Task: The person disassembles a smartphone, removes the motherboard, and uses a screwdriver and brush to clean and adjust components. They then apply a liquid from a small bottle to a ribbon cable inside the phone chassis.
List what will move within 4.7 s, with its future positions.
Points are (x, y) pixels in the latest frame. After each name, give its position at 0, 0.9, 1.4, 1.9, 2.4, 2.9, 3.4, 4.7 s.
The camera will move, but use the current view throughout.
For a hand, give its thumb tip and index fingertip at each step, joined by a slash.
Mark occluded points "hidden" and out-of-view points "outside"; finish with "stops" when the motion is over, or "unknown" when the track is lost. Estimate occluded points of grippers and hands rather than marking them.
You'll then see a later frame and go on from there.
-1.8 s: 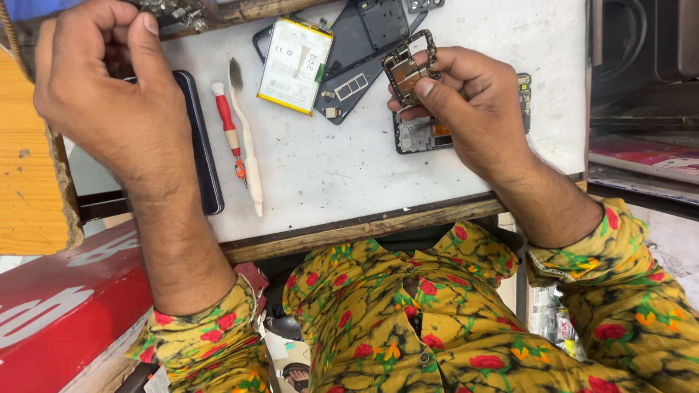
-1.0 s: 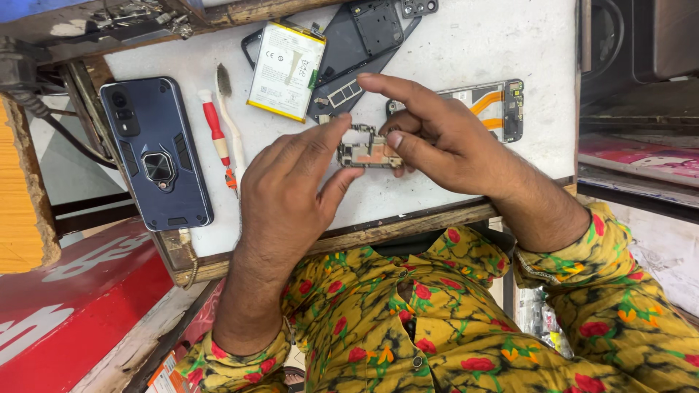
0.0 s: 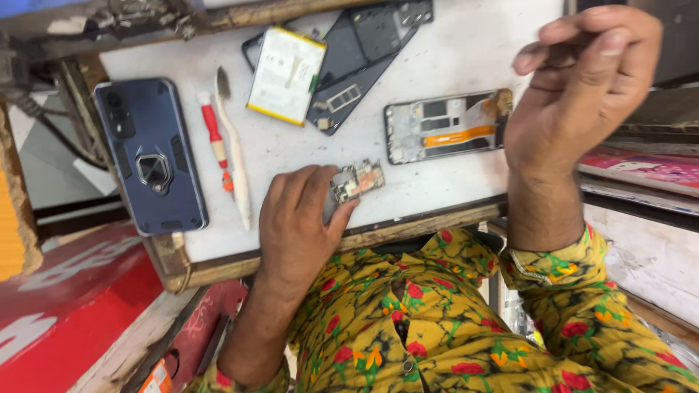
phone motherboard: (357, 182) (352, 182) (346, 178) (311, 164) (292, 150) hidden hidden (388, 170)
phone chassis with orange ribbon cables: (449, 127) (436, 122) (441, 114) (447, 109) (422, 121) (415, 125) (418, 123) (418, 112)
left hand: (352, 206)/(331, 168) (348, 203)/(326, 170) (345, 201)/(320, 169) (317, 193)/(281, 160) (327, 179)/(310, 155) (328, 143)/(315, 127) (311, 141)/(310, 127) (312, 146)/(281, 110)
right hand: (618, 45)/(588, 38) (457, 173)/(485, 100) (449, 190)/(469, 151) (444, 193)/(450, 164) (442, 198)/(436, 171) (438, 201)/(436, 175) (454, 186)/(450, 169) (416, 168)/(422, 112)

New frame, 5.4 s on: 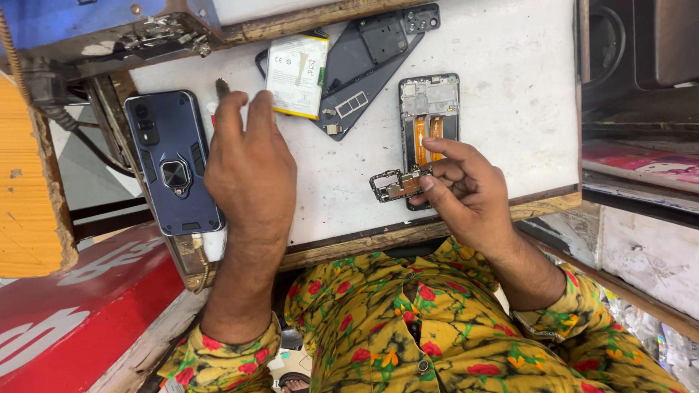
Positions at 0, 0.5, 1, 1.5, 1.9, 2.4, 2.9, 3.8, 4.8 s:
phone motherboard: (401, 183) (401, 182) (391, 182) (368, 165) (368, 165) (368, 165) (368, 165) (368, 165) (384, 185)
square camera module: (332, 130) (333, 127) (333, 123) (346, 125) (341, 117) (343, 118) (330, 108) (345, 111) (337, 111)
left hand: (272, 114)/(262, 93) (330, 138)/(323, 124) (327, 125)/(333, 117) (337, 128)/(339, 119) (334, 124)/(338, 117) (339, 125)/(339, 118) (324, 117)/(324, 104) (343, 120)/(336, 99) (323, 124)/(327, 99)
right hand: (427, 181)/(429, 142) (426, 180)/(425, 142) (409, 184)/(401, 160) (359, 145)/(361, 111) (353, 123)/(357, 110) (352, 125)/(348, 106) (360, 107)/(357, 93) (367, 109)/(378, 111) (398, 195)/(394, 179)

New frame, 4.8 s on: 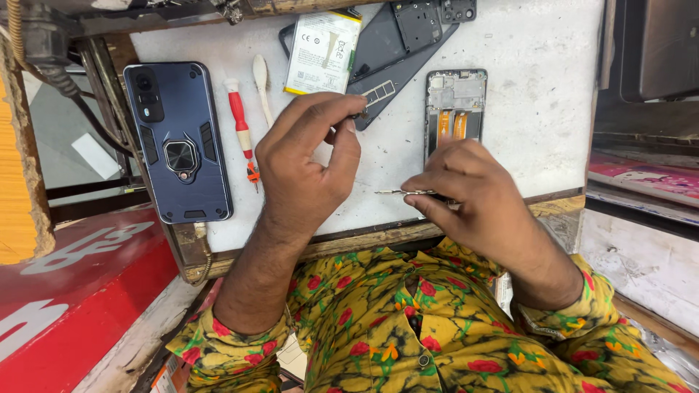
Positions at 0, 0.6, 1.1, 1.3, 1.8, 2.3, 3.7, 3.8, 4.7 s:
phone motherboard: (406, 192) (395, 142) (393, 138) (398, 131) (404, 131) (416, 139) (417, 143) (418, 146) (418, 152)
square camera module: (363, 112) (329, 111) (344, 110) (355, 117) hidden hidden hidden hidden hidden
left hand: (344, 125)/(354, 100) (317, 105)/(341, 93) (342, 114)/(338, 97) (349, 123)/(346, 101) (365, 134)/(359, 121) (374, 144)/(372, 117) (378, 140)/(376, 129) (379, 143)/(376, 132) (376, 150)/(373, 137)
right hand: (411, 201)/(410, 184) (400, 144)/(394, 128) (395, 142)/(383, 117) (398, 137)/(386, 109) (398, 143)/(391, 117) (400, 146)/(396, 137) (395, 150)/(398, 134) (395, 153)/(399, 137) (394, 161)/(404, 141)

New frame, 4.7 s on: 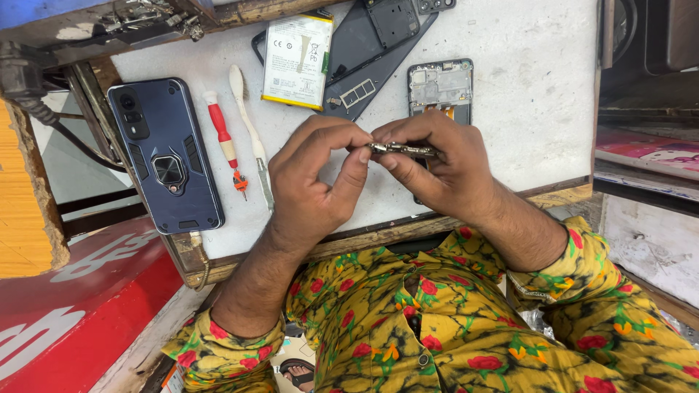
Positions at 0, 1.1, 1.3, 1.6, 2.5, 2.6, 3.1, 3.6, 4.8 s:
phone motherboard: (401, 150) (358, 144) (391, 104) (416, 86) (369, 114) (368, 115) (374, 113) (373, 110) (379, 113)
left hand: (364, 148)/(359, 136) (324, 150)/(322, 137) (300, 110)/(298, 89) (313, 74)/(334, 54) (382, 107)/(383, 93) (382, 105)/(381, 91) (387, 106)/(388, 91) (385, 105)/(382, 82) (364, 119)/(353, 85)
right hand: (385, 159)/(394, 137) (389, 140)/(376, 99) (408, 108)/(419, 62) (433, 86)/(443, 51) (398, 126)/(394, 96) (397, 125)/(393, 97) (398, 119)/(395, 91) (396, 125)/(404, 84) (399, 113)/(396, 97)

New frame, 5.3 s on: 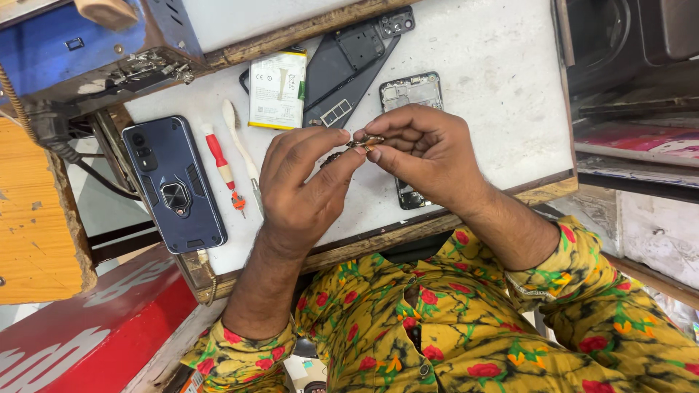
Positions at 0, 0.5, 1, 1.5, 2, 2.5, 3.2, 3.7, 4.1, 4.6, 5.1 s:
phone motherboard: (355, 146) (369, 145) (373, 146) (370, 146) (357, 146) (356, 147) (352, 145) (359, 139) (359, 140) (356, 143) (369, 147)
left hand: (351, 158)/(359, 147) (359, 156)/(353, 148) (360, 152)/(357, 141) (363, 150)/(356, 136) (360, 147)/(350, 133) (360, 149)/(348, 136) (360, 143)/(353, 127) (364, 139)/(355, 125) (364, 140)/(355, 129) (363, 141)/(352, 127) (357, 135)/(352, 121)
right hand: (379, 152)/(373, 130) (378, 156)/(375, 134) (377, 154)/(376, 136) (379, 155)/(377, 137) (376, 152)/(373, 133) (375, 150)/(370, 131) (374, 154)/(371, 135) (383, 145)/(377, 125) (382, 146)/(378, 127) (378, 151)/(374, 132) (382, 146)/(376, 115)

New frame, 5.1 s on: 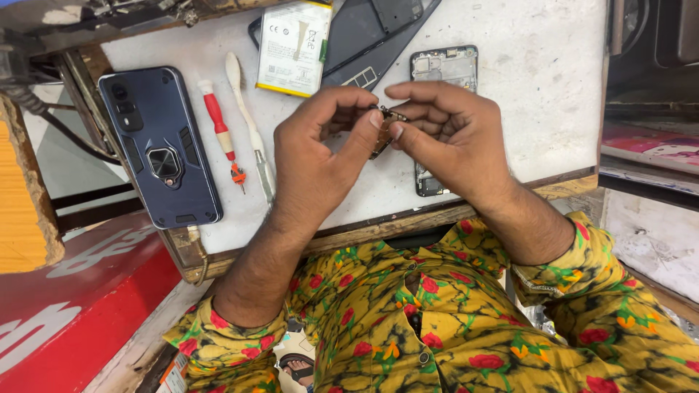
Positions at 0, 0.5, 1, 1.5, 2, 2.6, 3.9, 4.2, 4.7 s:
phone motherboard: (384, 130) (488, 71) (477, 105) (472, 107) (442, 142) (416, 155) (412, 166) stops
white and yellow phone battery: (294, 49) (294, 49) (294, 42) (273, 40) (265, 41) stops
tiny black camera module with connector: hidden (345, 149) (342, 164) (342, 164) (342, 164) (342, 164) (370, 168) (371, 171) (389, 166)
left hand: (375, 115)/(370, 99) (338, 148)/(333, 136) (310, 115)/(287, 82) (278, 104)/(244, 61) (313, 169)/(306, 149) (355, 175)/(335, 159) (367, 180)/(357, 166) (366, 181)/(358, 167) (383, 175)/(376, 162)
right hand: (398, 130)/(394, 94) (530, 55)/(538, 39) (513, 90)/(522, 79) (498, 97)/(514, 75) (464, 137)/(468, 108) (429, 144)/(427, 106) (421, 158)/(407, 120) (422, 157)/(408, 117) (418, 163)/(405, 134)

